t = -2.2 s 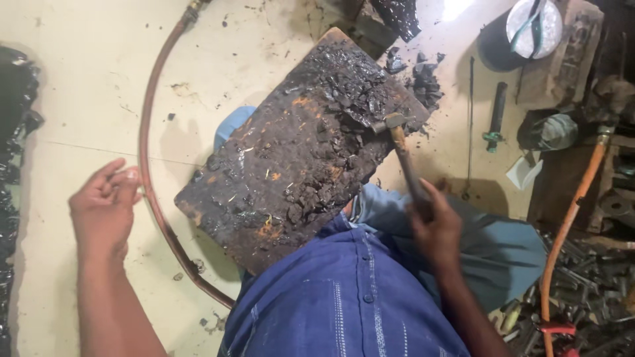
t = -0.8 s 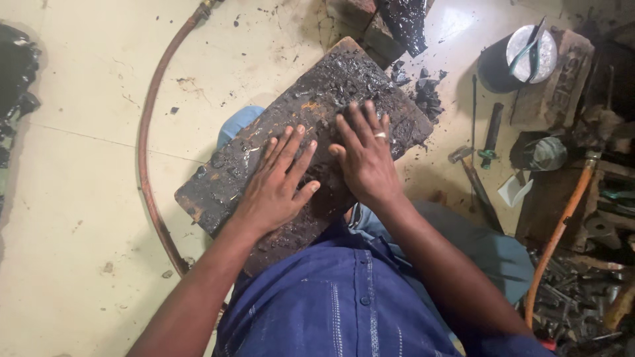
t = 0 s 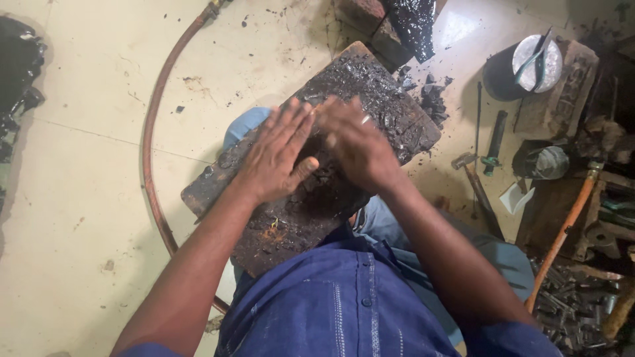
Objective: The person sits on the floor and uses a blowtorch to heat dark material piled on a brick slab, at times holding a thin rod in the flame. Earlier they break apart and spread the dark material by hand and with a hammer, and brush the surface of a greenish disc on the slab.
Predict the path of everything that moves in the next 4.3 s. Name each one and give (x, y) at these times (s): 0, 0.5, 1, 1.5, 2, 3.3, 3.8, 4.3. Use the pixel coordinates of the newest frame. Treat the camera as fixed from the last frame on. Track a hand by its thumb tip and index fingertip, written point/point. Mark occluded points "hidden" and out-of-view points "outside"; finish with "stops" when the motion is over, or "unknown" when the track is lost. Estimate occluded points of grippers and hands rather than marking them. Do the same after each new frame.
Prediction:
tar-coated rectangular slab: (312, 157) (312, 157) (312, 157) (319, 152) (303, 173) (318, 100) (316, 106) (303, 106)
left hand: (320, 164)/(313, 106) (304, 190)/(301, 127) (220, 132)/(286, 90) (207, 155)/(222, 161) (220, 219)/(226, 207) (301, 164)/(303, 163) (311, 163)/(307, 168) (340, 184)/(329, 180)
right hand: (321, 144)/(314, 121) (317, 159)/(332, 126) (342, 145)/(332, 125) (367, 216)/(356, 214) (347, 221)/(344, 220) (379, 90)/(374, 72) (362, 90)/(358, 77) (352, 100)/(351, 84)

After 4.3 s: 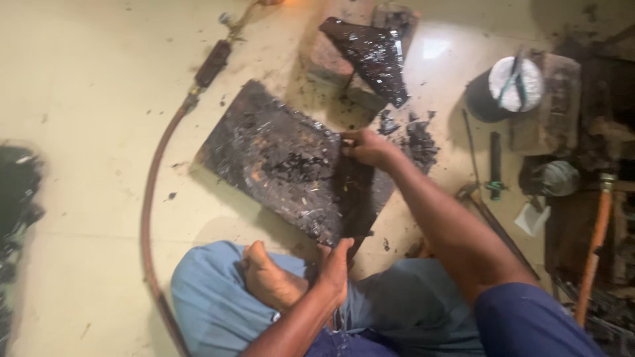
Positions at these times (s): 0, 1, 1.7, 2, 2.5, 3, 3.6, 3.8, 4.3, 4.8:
tar-coated rectangular slab: (296, 167) (286, 177) (286, 177) (286, 177) (286, 177) (289, 173) (292, 176) (292, 177) (253, 167) (257, 160)
pile of dark tar fragments: (420, 146) (420, 146) (420, 146) (413, 150) (401, 156) (416, 167) (420, 163) stops
left hand: (348, 240)/(337, 235) (391, 255)/(385, 240) unknown
right hand: (344, 152)/(340, 135) (508, 282)/(514, 275) (517, 297)/(518, 288) (510, 289)/(515, 281) (403, 147)/(390, 122) (428, 156)/(416, 144) (384, 209)/(392, 201) (374, 204)/(379, 200) (340, 188)/(345, 171) (349, 181)/(346, 172)

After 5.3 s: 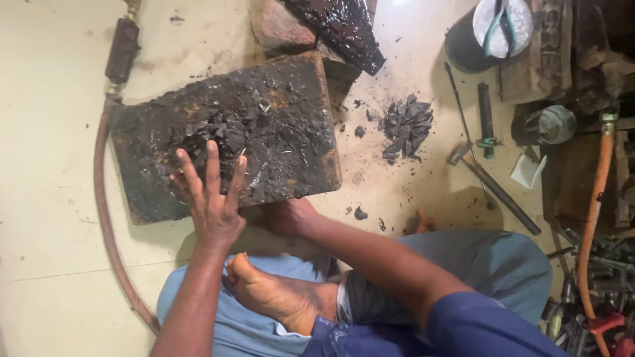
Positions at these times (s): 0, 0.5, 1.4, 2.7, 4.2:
tar-coated rectangular slab: (224, 137) (233, 152) (242, 162) (299, 165) (315, 166)
pile of dark tar fragments: (407, 127) (414, 130) (418, 124) (418, 124) (436, 144)
left hand: (223, 196)/(245, 157) (235, 204)/(266, 162) (255, 199)/(291, 169) (222, 211)/(185, 191) (217, 267)/(201, 256)
right hand: (248, 223)/(240, 195) (350, 129)/(378, 101) (390, 153)/(391, 134) (386, 165)/(408, 134) (437, 143)/(438, 124)

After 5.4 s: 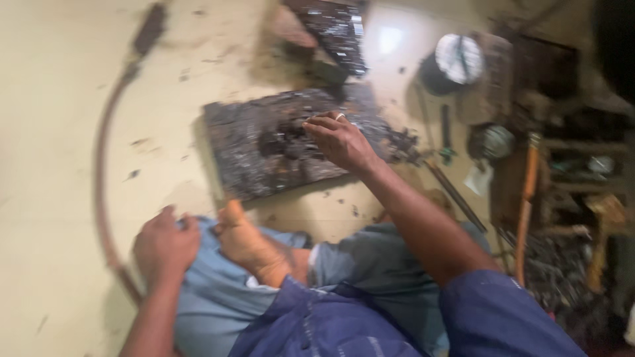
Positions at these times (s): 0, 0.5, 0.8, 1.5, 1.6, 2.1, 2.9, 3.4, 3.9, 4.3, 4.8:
pile of dark tar fragments: (316, 136) (289, 141) stops
left hand: (187, 215)/(172, 209) (184, 218)/(168, 211) (184, 218)/(169, 211) (209, 212)/(184, 191) (210, 214)/(188, 195) (208, 212)/(186, 200) (204, 213)/(183, 203) (205, 211)/(183, 201) (206, 212)/(184, 203) (209, 211)/(186, 201) (203, 213)/(184, 213)
right hand: (320, 138)/(309, 126) (424, 166)/(425, 163) (408, 169)/(415, 133) (380, 126)/(374, 117) (377, 128)/(372, 118) (374, 101)/(365, 88) (385, 139)/(382, 117) (379, 140)/(376, 125) (377, 135)/(375, 126) (380, 125)/(386, 123) (315, 126)/(320, 127)

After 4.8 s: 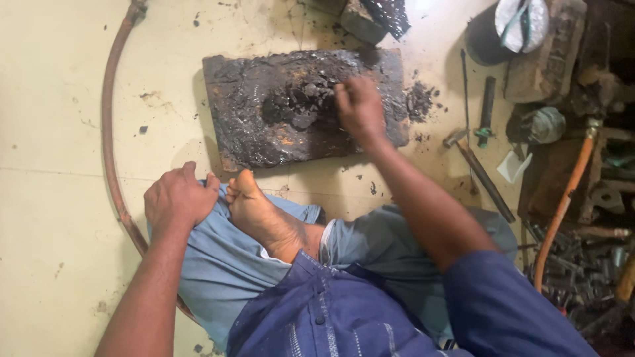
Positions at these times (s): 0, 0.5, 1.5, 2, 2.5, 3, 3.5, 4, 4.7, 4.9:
right hand: (339, 87)/(345, 89) (348, 107)/(340, 99) (407, 100)/(405, 91) (406, 99)/(409, 100) (414, 89)/(424, 92) (327, 77)/(337, 78) (298, 96)/(314, 95) (417, 72)/(411, 57) (435, 98)/(430, 82) (424, 118)/(420, 98)

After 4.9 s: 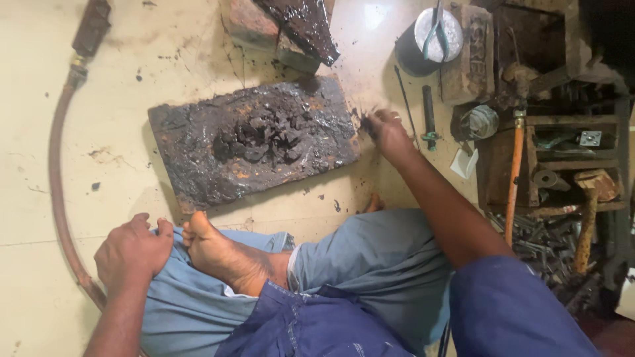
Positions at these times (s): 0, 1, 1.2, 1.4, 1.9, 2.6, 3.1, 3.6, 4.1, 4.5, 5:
blowtorch with hose: (91, 28) (91, 28) (91, 28) (91, 28) (91, 28) (88, 120) (136, 119) (35, 166) (231, 194) (213, 198) (222, 186)
left hand: (162, 222)/(144, 220) (162, 217)/(145, 220) (161, 217)/(146, 221) (160, 214)/(146, 213) (135, 315)/(81, 322) outside (122, 131)/(98, 113) (24, 202)/outside (196, 251)/(197, 246) (184, 256)/(182, 257) (194, 243)/(188, 245)
right hand: (374, 132)/(366, 114) (365, 142)/(359, 126) (365, 145)/(365, 140) (370, 137)/(363, 131) (292, 122)/(286, 116) (313, 145)/(317, 139) (299, 178)/(303, 171) (248, 206)/(246, 175) (221, 193)/(238, 192) (216, 193)/(204, 175) (208, 183)/(200, 161)

